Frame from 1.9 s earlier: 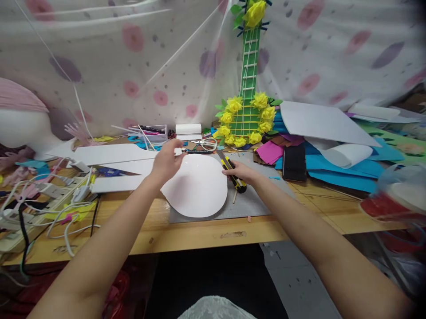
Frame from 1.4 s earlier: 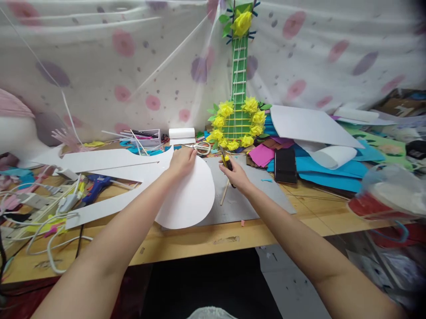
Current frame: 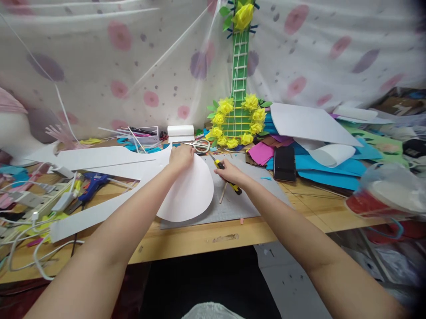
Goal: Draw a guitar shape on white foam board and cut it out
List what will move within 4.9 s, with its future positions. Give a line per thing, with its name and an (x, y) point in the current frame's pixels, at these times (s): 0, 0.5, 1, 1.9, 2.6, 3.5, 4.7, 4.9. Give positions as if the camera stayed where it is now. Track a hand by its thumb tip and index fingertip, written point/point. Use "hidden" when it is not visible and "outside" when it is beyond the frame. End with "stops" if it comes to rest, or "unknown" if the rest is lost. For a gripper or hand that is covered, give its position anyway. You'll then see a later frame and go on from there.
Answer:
white guitar-shaped foam board cutout: (184, 188) (196, 173) (203, 181) (183, 185) stops
black and yellow utility knife: (226, 175) (238, 167) (235, 163) (220, 167) (211, 164) (212, 165) (229, 181) (231, 180)
left hand: (194, 148)/(192, 153) (216, 132)/(213, 137) (215, 139)/(212, 144) (209, 181)/(204, 169) stops
right hand: (214, 171)/(218, 167) (233, 176)/(236, 170) (236, 169)/(236, 161) (212, 165)/(212, 160) (209, 166)/(205, 163) (210, 166)/(207, 163) (217, 177)/(214, 172) (221, 176)/(215, 171)

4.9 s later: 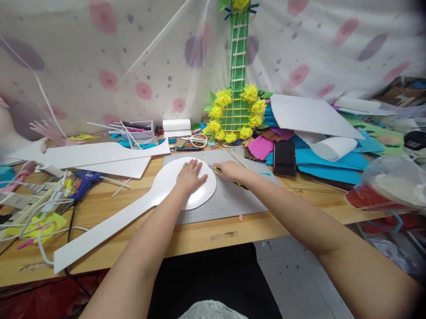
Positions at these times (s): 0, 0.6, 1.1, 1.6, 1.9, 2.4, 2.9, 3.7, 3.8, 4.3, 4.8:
white guitar-shaped foam board cutout: (180, 183) (180, 182) (180, 185) (181, 187) (184, 188) (201, 174) (191, 181) (182, 196) (182, 192) (184, 181) (186, 185)
black and yellow utility knife: (230, 176) (222, 159) (229, 166) stops
left hand: (206, 175)/(201, 164) (195, 170)/(182, 162) (196, 173)/(184, 164) (199, 174)/(187, 162) (206, 173)/(198, 154) (143, 158)/(136, 158) (151, 163)/(147, 164) (170, 148)/(167, 154) (170, 151)/(168, 156) (156, 153)/(154, 163) (161, 161)/(163, 167)
right hand: (218, 172)/(213, 167) (219, 160)/(218, 157) (206, 162)/(205, 161) (199, 163)/(199, 156) (204, 161)/(204, 162) (235, 168)/(235, 163) (226, 177)/(225, 170) (197, 167)/(195, 164) (196, 166)/(195, 163) (201, 159)/(204, 158) (204, 155)/(203, 158)

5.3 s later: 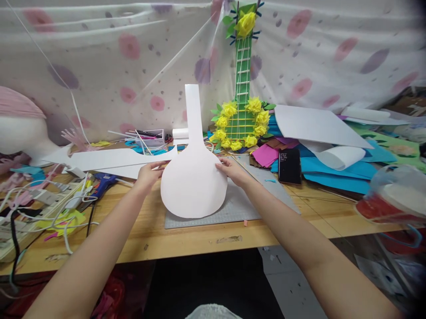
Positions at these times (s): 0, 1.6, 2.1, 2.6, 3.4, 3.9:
white guitar-shaped foam board cutout: (194, 180) (177, 176) (152, 162) (154, 174) (183, 184) (186, 192)
large white foam board sheet: (318, 127) hidden (303, 54) (199, 173) (208, 171) (209, 189)
left hand: (170, 169)/(167, 164) (158, 165)/(158, 169) (123, 159)/(125, 161) (125, 168)/(128, 165) (158, 176)/(159, 173) (176, 178)/(172, 167)

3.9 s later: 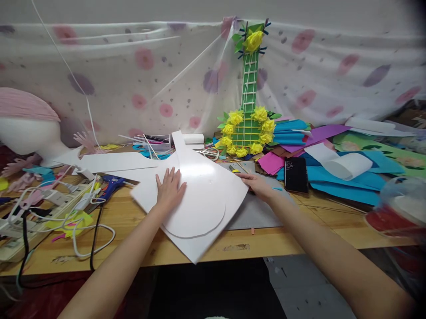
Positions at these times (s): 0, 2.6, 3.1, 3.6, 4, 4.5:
white guitar-shaped foam board cutout: (193, 197) (196, 191) (193, 198) (209, 209) (211, 208) (210, 204)
black and yellow utility knife: (236, 171) (236, 171) (248, 180) (248, 178) (227, 178) (211, 172)
large white foam board sheet: (216, 195) (329, 140) stops
left hand: (183, 183)/(179, 171) (176, 168)/(177, 169) (184, 168)/(183, 169) (184, 179)/(186, 173) (212, 192)/(202, 180) (209, 188)/(199, 177)
right hand: (237, 181)/(233, 175) (307, 147)/(307, 144) (244, 177)/(251, 172) (240, 174)/(239, 171) (215, 177)/(212, 169) (208, 177)/(204, 172)

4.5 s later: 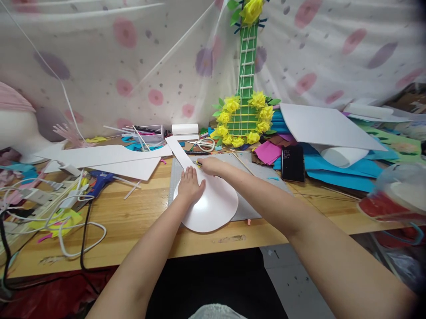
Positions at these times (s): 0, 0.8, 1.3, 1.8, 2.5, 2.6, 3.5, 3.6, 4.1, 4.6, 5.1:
white guitar-shaped foam board cutout: (205, 197) (205, 196) (205, 196) (205, 195) (204, 196) (204, 196) (205, 196) (205, 196) (204, 194) (203, 191) (197, 167)
black and yellow utility knife: (204, 165) (215, 164) (219, 164) (220, 166) (222, 167) (223, 168) (233, 172) (235, 173) (245, 172) (248, 175) (253, 180)
right hand: (202, 169)/(198, 164) (215, 167)/(205, 164) (218, 167)/(208, 164) unknown

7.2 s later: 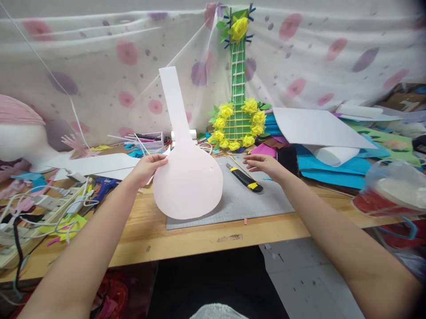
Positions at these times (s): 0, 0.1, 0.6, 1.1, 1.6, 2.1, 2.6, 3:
white guitar-shaped foam board cutout: (187, 177) (187, 181) (188, 189) (188, 188) (186, 183) (186, 181) (191, 191) (196, 190)
black and yellow utility knife: (244, 178) (244, 178) (244, 178) (244, 178) (244, 178) (244, 178) (233, 167) (216, 163)
left hand: (171, 161)/(169, 159) (171, 161)/(171, 159) (174, 169)/(175, 165) (164, 161)/(173, 168) (167, 169)/(166, 163) (165, 172)/(164, 168) (199, 189)/(197, 176) (213, 191)/(208, 177)
right hand: (245, 161)/(242, 159) (242, 164)/(238, 162) (217, 181)/(214, 182) (212, 176)/(214, 177) (212, 167)/(215, 172) (231, 171)/(236, 167) (231, 169)/(230, 164) (214, 169)/(208, 160)

